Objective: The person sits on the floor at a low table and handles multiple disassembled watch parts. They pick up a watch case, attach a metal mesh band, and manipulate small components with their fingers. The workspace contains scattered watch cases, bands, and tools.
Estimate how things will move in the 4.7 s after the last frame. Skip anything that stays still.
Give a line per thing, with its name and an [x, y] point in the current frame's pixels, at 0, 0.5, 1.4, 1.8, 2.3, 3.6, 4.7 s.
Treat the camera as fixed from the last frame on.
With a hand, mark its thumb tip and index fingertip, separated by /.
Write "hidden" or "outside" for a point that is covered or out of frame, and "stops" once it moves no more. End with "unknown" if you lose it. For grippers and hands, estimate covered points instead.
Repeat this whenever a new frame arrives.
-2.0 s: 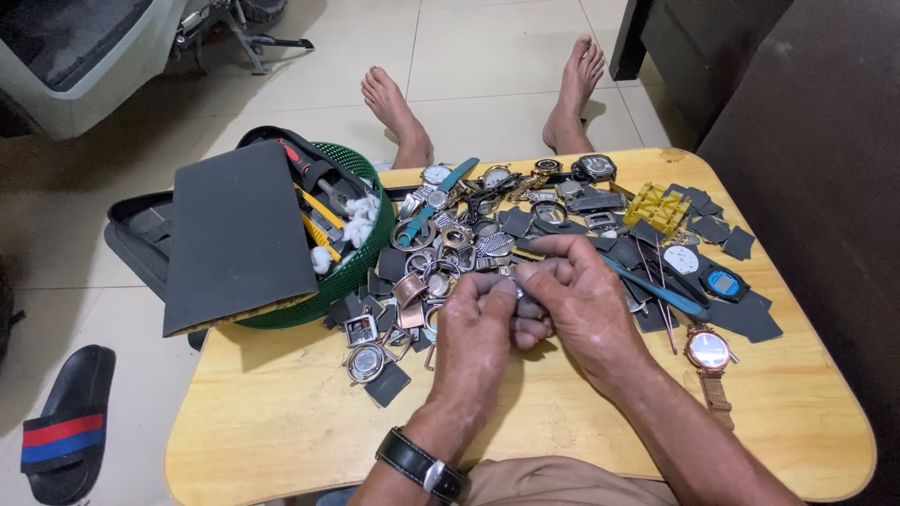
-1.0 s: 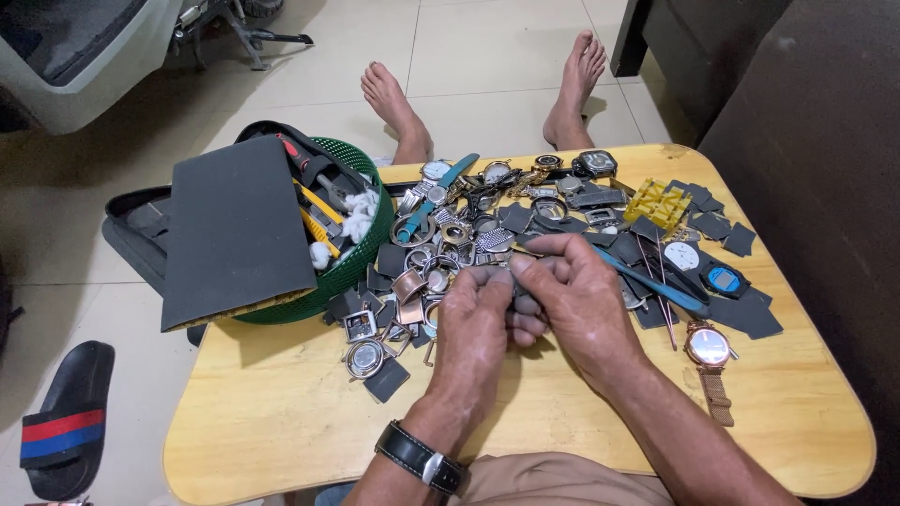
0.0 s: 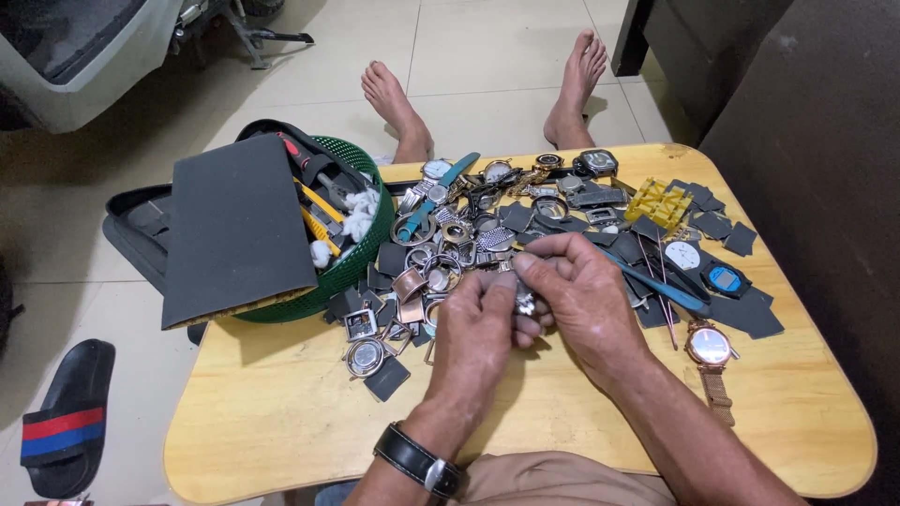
left hand: [509, 276]/[522, 290] [502, 273]/[519, 289] [527, 295]/[538, 295] [517, 290]/[528, 287] [518, 293]/[531, 300] [501, 283]/[513, 289] [512, 290]/[526, 302]

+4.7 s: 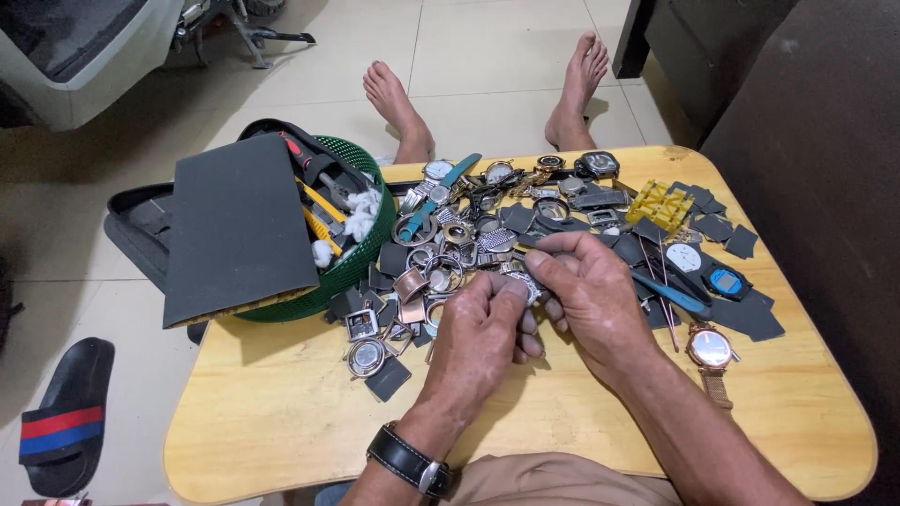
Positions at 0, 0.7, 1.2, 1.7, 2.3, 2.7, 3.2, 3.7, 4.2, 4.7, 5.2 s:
left hand: [513, 290]/[528, 302] [514, 287]/[523, 301] [518, 290]/[524, 306] [509, 287]/[520, 296] [507, 285]/[519, 295] [511, 284]/[524, 297] [524, 293]/[534, 305] [514, 287]/[525, 299] [506, 287]/[521, 295] [512, 274]/[530, 284] [505, 270]/[522, 282]

